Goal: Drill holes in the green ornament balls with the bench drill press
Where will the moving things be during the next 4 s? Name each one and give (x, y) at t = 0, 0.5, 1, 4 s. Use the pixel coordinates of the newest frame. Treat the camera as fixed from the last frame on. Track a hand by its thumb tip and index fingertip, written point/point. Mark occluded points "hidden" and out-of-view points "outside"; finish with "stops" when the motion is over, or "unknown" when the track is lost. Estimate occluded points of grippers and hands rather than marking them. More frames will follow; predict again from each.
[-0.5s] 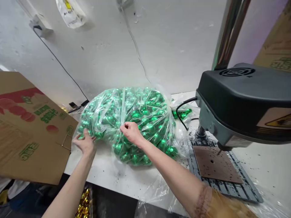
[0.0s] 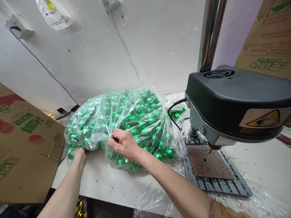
clear plastic bag of green balls: (123, 129) (115, 127) (122, 137) (122, 128)
right hand: (108, 139)/(117, 144) (109, 140)/(112, 135) (87, 124)/(91, 113) (153, 178)/(149, 161)

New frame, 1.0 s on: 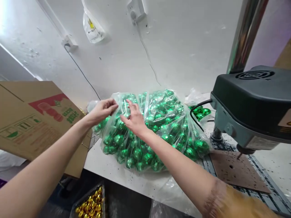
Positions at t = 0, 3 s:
clear plastic bag of green balls: (148, 130) (144, 124)
left hand: (121, 105)/(116, 109) (139, 124)/(132, 120)
right hand: (120, 117)/(122, 108) (171, 173)/(167, 158)

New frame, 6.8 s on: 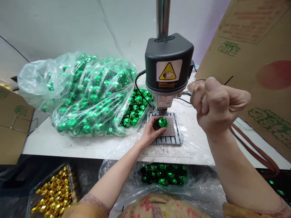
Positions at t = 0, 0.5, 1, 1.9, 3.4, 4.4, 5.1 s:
drill press lever with red knob: (193, 95) (192, 98) (191, 103) (193, 87) (191, 88) (192, 87) (191, 101)
left hand: (167, 128)/(162, 118) (167, 128)/(161, 118) (167, 127)/(162, 118) (156, 157)/(156, 148) (164, 125)/(158, 116) (166, 128)/(161, 118) (167, 127)/(161, 118)
right hand: (206, 82)/(208, 113) (200, 98)/(206, 120) (191, 112)/(201, 126) (203, 42)/(206, 81) (219, 38)/(208, 84) (205, 41)/(206, 80) (202, 97)/(204, 119)

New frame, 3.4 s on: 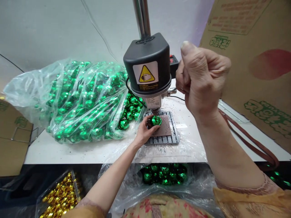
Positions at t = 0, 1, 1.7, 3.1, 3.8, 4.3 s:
drill press lever with red knob: (181, 86) (179, 86) (178, 99) (175, 89) (177, 89) (179, 90)
green ornament ball: hidden hidden hidden hidden (151, 120) (157, 123)
left hand: (159, 125)/(154, 116) (162, 128)/(157, 118) (162, 127)/(157, 118) (139, 129)/(144, 125) (151, 122)/(149, 115) (158, 126)/(154, 118)
right hand: (182, 39)/(188, 83) (179, 41)/(185, 80) (183, 97)/(191, 118) (182, 62)/(186, 95) (183, 63)/(190, 95) (182, 57)/(192, 92)

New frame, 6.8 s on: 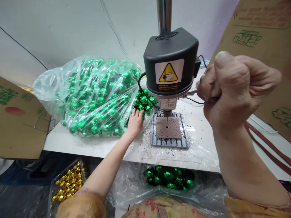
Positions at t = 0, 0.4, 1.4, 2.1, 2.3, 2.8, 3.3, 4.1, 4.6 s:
drill press lever with red knob: (200, 90) (204, 89) (208, 90) (203, 98) (202, 99) (200, 102) (205, 91) (201, 86) (204, 88)
green ornament ball: hidden (143, 116) (166, 124) (167, 124) (167, 124) (168, 124) (167, 125) hidden hidden
left hand: (141, 120)/(146, 113) (144, 121)/(147, 113) (169, 128)/(165, 118) (171, 129)/(166, 118) (171, 129)/(166, 118) (171, 128)/(166, 119) (170, 128)/(165, 119) (150, 112)/(153, 109) (149, 115)/(149, 109)
right hand: (217, 56)/(215, 96) (217, 57)/(218, 96) (218, 50)/(218, 92) (211, 89)/(216, 119) (209, 98)/(213, 123) (199, 110)/(215, 127) (210, 71)/(214, 104) (217, 44)/(217, 83) (219, 41)/(219, 84)

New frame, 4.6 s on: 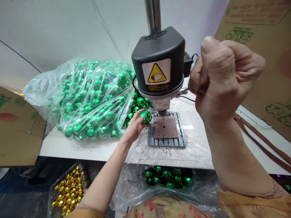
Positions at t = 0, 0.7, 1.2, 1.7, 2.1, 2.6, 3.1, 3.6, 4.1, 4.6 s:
drill press lever with red knob: (192, 88) (196, 89) (196, 90) (193, 97) (192, 100) (191, 104) (194, 90) (191, 90) (193, 90) (199, 89)
green ornament ball: (145, 117) (161, 123) (164, 124) (164, 124) (165, 124) (165, 124) (161, 131) hidden hidden hidden
green ornament ball: (131, 125) (131, 125) (131, 125) (131, 125) (131, 125) (131, 125) (131, 125) (140, 127) (149, 128) (160, 123)
left hand: (145, 116)/(145, 109) (164, 128)/(160, 117) (168, 128)/(163, 118) (168, 129)/(163, 118) (168, 129)/(163, 118) (168, 129)/(163, 118) (167, 136)/(160, 127) (139, 133)/(143, 131) (153, 131)/(150, 120) (163, 127)/(159, 116)
right hand: (203, 41)/(206, 84) (201, 37)/(208, 84) (203, 51)/(206, 93) (201, 93)/(207, 119) (195, 108)/(210, 124) (187, 116)/(205, 129) (198, 51)/(206, 88) (202, 55)/(205, 92) (203, 56)/(206, 95) (207, 55)/(208, 96)

